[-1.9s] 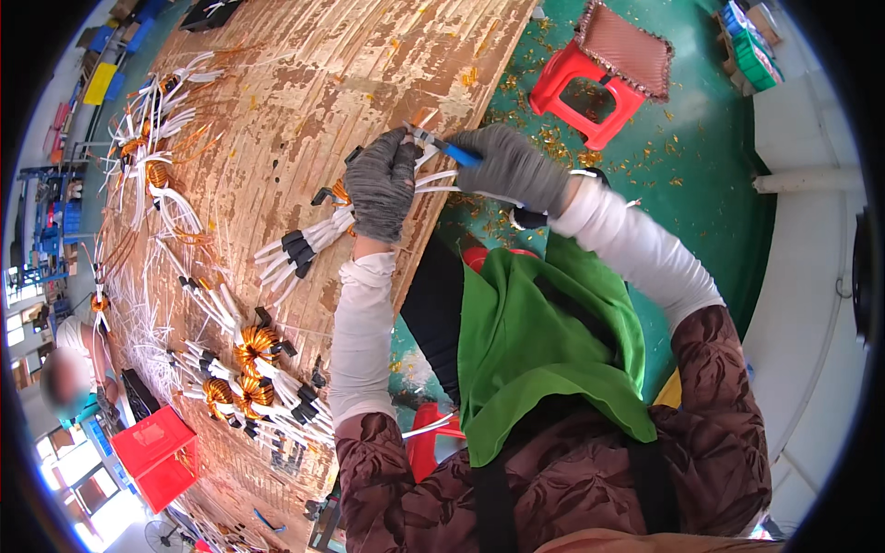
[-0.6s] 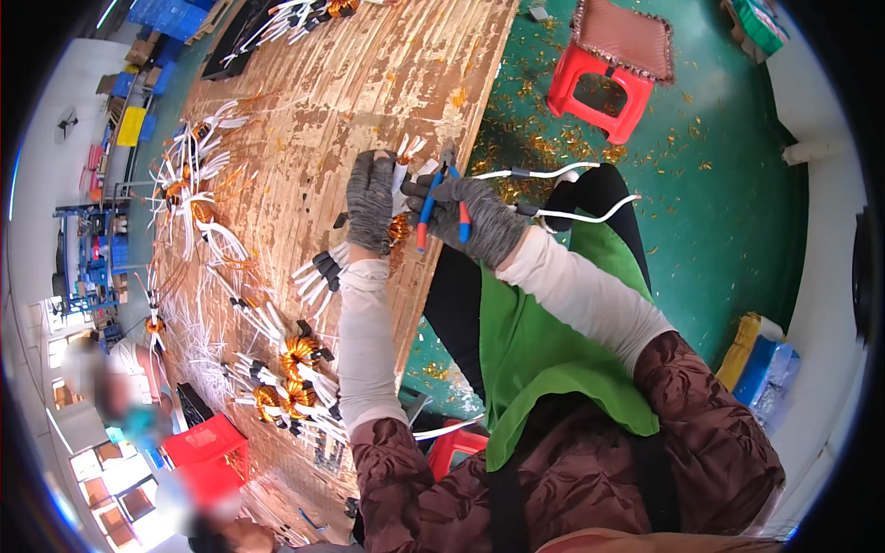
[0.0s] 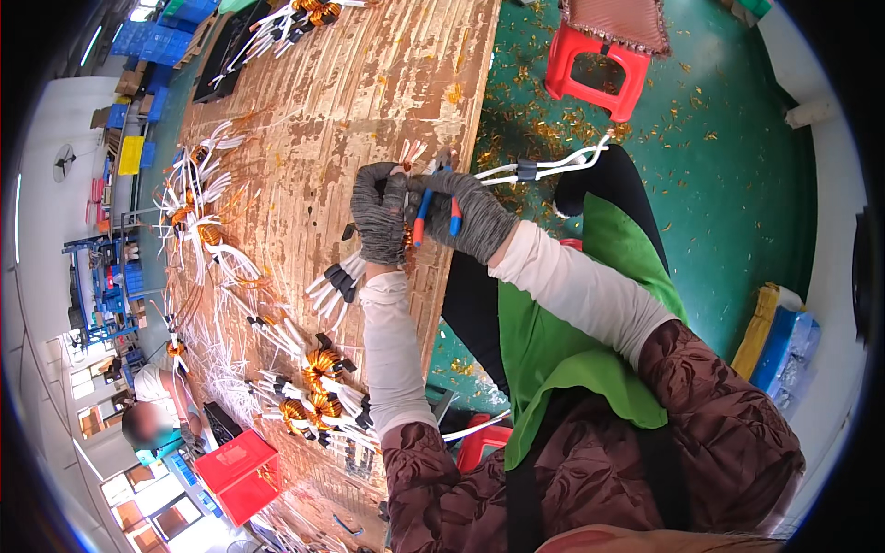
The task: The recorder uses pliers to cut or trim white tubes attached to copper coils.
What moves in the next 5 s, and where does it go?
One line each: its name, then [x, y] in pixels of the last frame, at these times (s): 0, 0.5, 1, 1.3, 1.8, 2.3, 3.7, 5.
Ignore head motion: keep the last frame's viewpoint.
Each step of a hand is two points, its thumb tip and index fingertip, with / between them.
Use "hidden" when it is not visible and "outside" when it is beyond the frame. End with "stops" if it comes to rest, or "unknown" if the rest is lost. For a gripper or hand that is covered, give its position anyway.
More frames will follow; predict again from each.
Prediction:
blue-handled pliers: [438, 191] [481, 161] [445, 175] [437, 149] [447, 142] [660, 102] [580, 205] [583, 228]
copper coil with white tubes: [398, 235] [403, 233] [401, 227] [397, 222] [376, 223] [383, 231] [341, 28] [341, 28]
copper coil with white tubes: [322, 368] [322, 368] [322, 368] [322, 368] [322, 368] hidden [320, 375] [344, 260]
left hand: [400, 172]/[398, 171] [417, 171]/[404, 169] [408, 171]/[404, 161] [414, 178]/[410, 158] [428, 174]/[423, 157] [387, 272]/[348, 212] [350, 370]/[335, 361] [389, 237]/[363, 205]
right hand: [431, 175]/[424, 175] [469, 159]/[459, 154] [429, 170]/[427, 170] [422, 160]/[420, 162] [434, 156]/[433, 142] [655, 103]/[631, 83] [584, 203]/[559, 199] [591, 254]/[576, 222]

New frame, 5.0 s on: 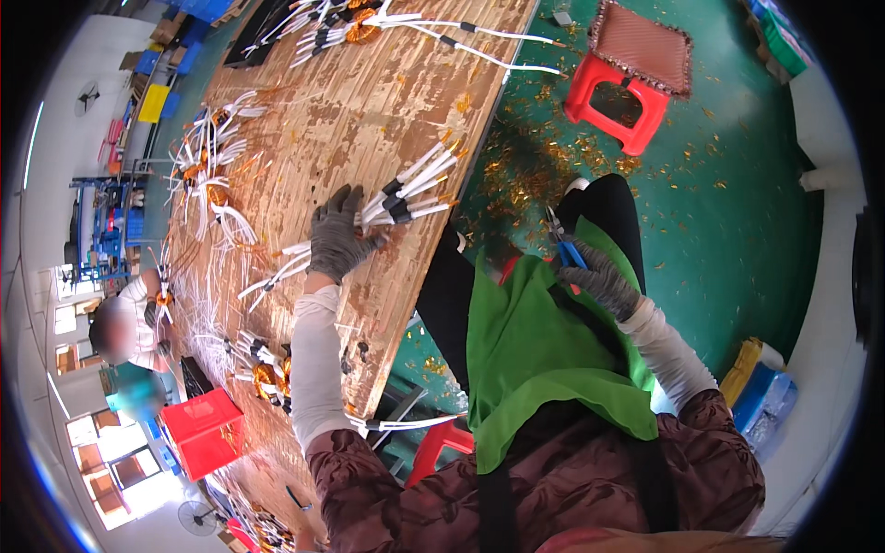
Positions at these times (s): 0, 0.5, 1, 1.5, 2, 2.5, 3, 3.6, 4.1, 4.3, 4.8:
blue-handled pliers: [567, 247] [573, 231] [563, 230] [514, 179] [501, 175] [503, 170] [513, 204] [548, 191] [498, 181] stops
copper coil with white tubes: [339, 235] [359, 243] [365, 228] [365, 231] [368, 233] [364, 217] [370, 230] [365, 234] [371, 225] stops
left hand: [385, 223]/[366, 189] [396, 235]/[377, 218] [438, 172]/[439, 157] [464, 163]/[469, 157] [467, 166]/[471, 165] [457, 162]/[465, 166] [503, 195]/[486, 188] [457, 162]/[455, 151] [454, 167]/[459, 159] stops
right hand: [569, 273]/[562, 240] [573, 257]/[568, 224] [561, 252]/[558, 222] [531, 210]/[519, 160] [513, 200]/[503, 153] [517, 179]/[493, 133] [520, 236]/[506, 206] [551, 214]/[554, 175] [510, 207]/[494, 159] [505, 204]/[490, 156] [507, 200]/[489, 156]

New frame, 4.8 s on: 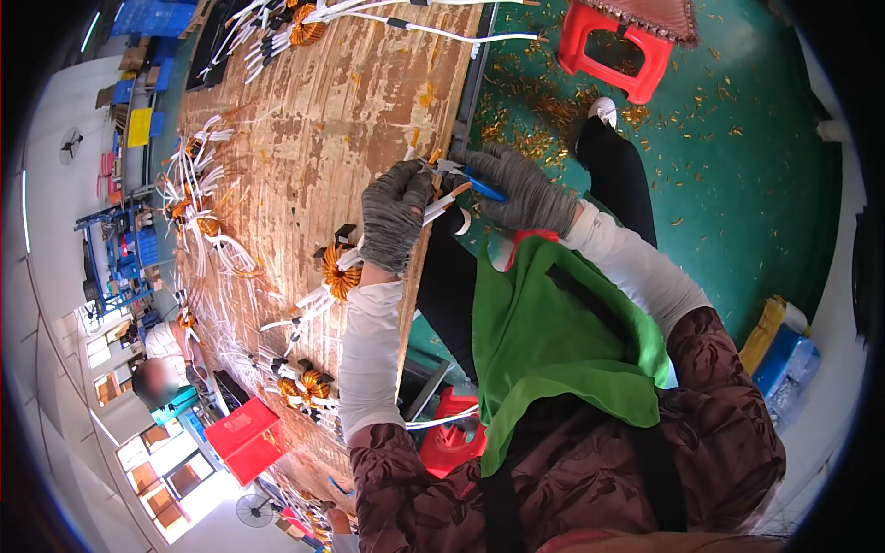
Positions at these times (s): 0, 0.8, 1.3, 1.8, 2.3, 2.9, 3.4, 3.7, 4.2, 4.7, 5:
blue-handled pliers: [473, 181] [473, 181] [497, 212] [583, 159] [518, 151] [470, 166] [468, 172] [474, 192] [477, 187] [495, 204] [596, 158]
left hand: [428, 176]/[432, 170] [420, 181]/[431, 177] [473, 194]/[457, 189] [484, 197]/[453, 188] [414, 161]/[412, 150] [411, 170]/[415, 158] [425, 170]/[425, 162] [423, 176]/[427, 171] [445, 183]/[443, 175] [478, 189]/[456, 185] [459, 180]/[424, 157]
right hand: [491, 201]/[461, 155] [478, 190]/[453, 144] [500, 243]/[481, 206] [577, 168]/[570, 150] [531, 175]/[509, 131] [484, 191]/[455, 148] [477, 203]/[458, 152] [475, 214]/[456, 176] [484, 209]/[466, 164] [492, 231]/[479, 190] [586, 160]/[583, 143]

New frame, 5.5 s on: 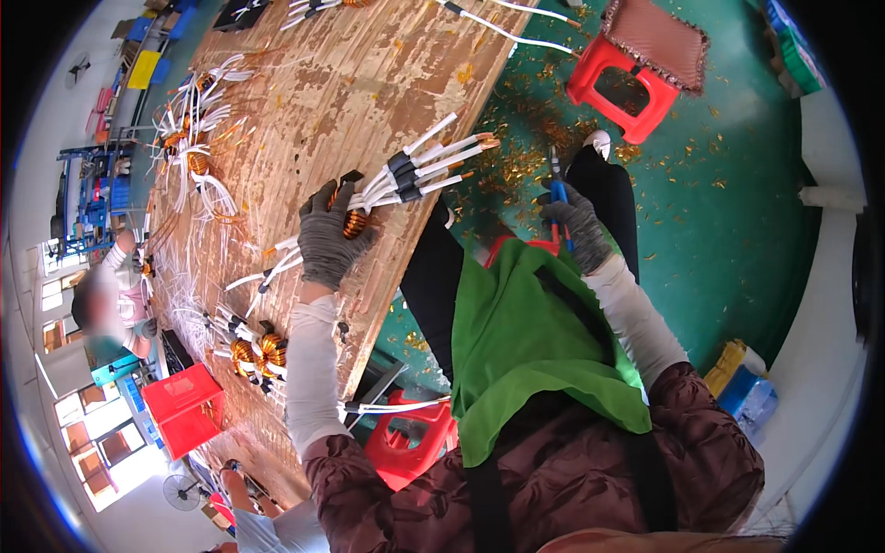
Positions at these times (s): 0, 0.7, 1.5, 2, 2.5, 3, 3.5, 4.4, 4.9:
blue-handled pliers: [559, 194] [586, 199] [477, 173] [471, 168] [476, 169] [471, 173] [491, 204] [553, 158] [487, 144]
copper coil with white tubes: [346, 214] [343, 211] [340, 204] [343, 207] [337, 198] [337, 203] stops
left hand: [370, 231]/[350, 182] [337, 185]/[353, 168] [431, 150]/[433, 138] [435, 151]/[436, 141] [430, 151]/[433, 143] [434, 148]/[438, 141] [474, 196]/[455, 170] [442, 158]/[438, 137] [413, 145]/[414, 134]
right hand: [551, 206]/[550, 189] [598, 201]/[572, 176] [485, 197]/[478, 146] [486, 184]/[469, 132] [488, 184]/[470, 132] [482, 184]/[465, 145] [493, 232]/[481, 199] [562, 179]/[553, 143] [507, 162]/[489, 112]

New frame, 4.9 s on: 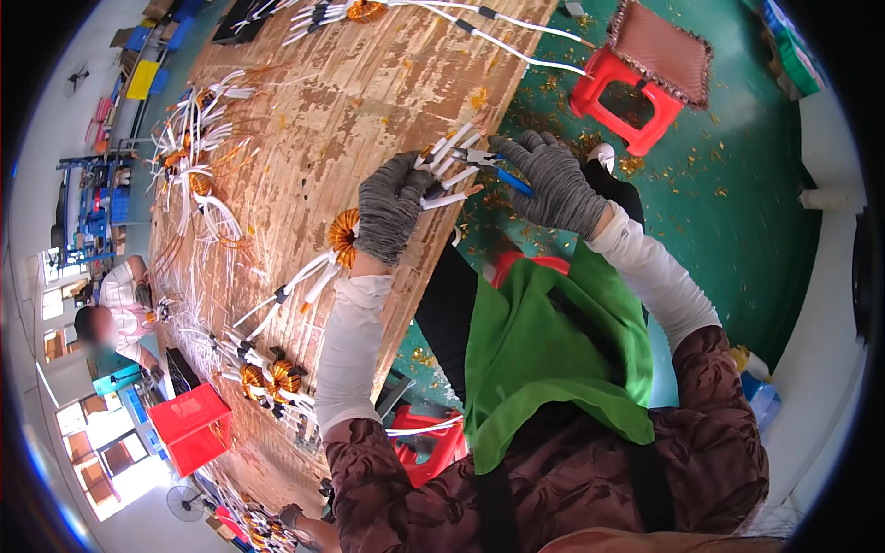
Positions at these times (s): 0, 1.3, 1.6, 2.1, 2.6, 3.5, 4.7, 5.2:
blue-handled pliers: [499, 171] [474, 165] [490, 197] [542, 196] [588, 157] [472, 159] [487, 180] [567, 175]
left hand: [425, 173]/[425, 161] [420, 181]/[435, 175] [461, 189]/[450, 171] [484, 210]/[463, 192] [422, 151]/[419, 138] [424, 155]/[433, 148] [452, 175]/[451, 164] [487, 185]/[461, 187]
right hand: [519, 190]/[501, 138] [481, 169]/[446, 129] [498, 227]/[474, 195] [535, 222]/[528, 194] [593, 186]/[586, 139] [488, 175]/[465, 125] [495, 207]/[475, 160] [558, 178]/[554, 159]

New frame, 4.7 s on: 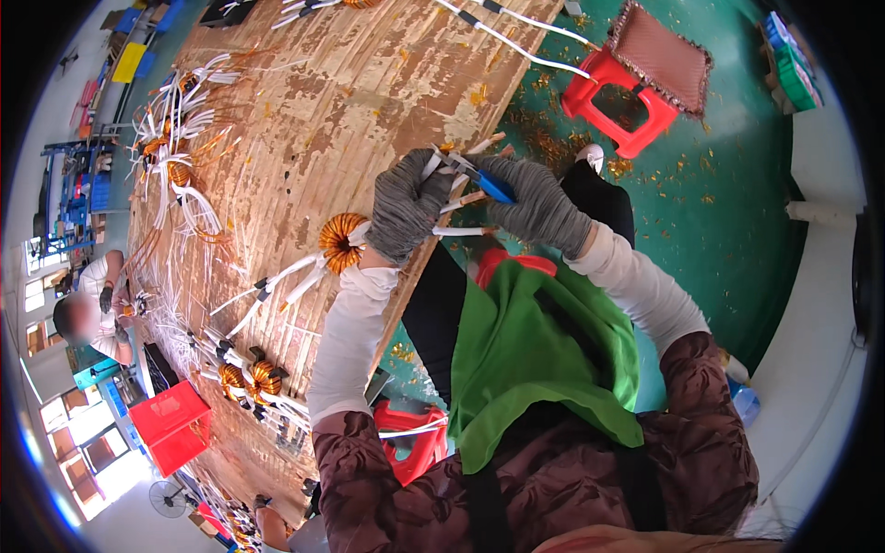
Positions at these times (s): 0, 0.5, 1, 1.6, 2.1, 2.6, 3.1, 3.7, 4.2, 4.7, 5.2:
blue-handled pliers: [484, 181] [567, 180] [568, 240] [563, 264] [565, 261] [565, 258] [561, 256] [566, 244] [572, 233] [543, 223] [536, 199]
copper coil with white tubes: [344, 242] [349, 245] [338, 250] [212, 193] [262, 187] [314, 239] [337, 243] [308, 249] [289, 258] [309, 261] [311, 254]
left hand: [448, 173]/[447, 162] [483, 185]/[456, 186] [430, 234]/[385, 177] [144, 111]/[143, 75] [196, 226]/[216, 194] [294, 281]/[322, 279] [364, 192]/[365, 181] [324, 270]/[302, 225] [368, 241]/[375, 207] [504, 182]/[512, 171] [509, 172]/[511, 164]
right hand: [491, 209]/[473, 159] [557, 182]/[553, 162] [581, 243]/[558, 227] [570, 264]/[557, 251] [569, 261]/[561, 254] [576, 256]/[563, 249] [557, 268]/[552, 257] [557, 258]/[554, 252] [573, 261]/[584, 224] [546, 254]/[556, 209] [540, 225]/[550, 179]

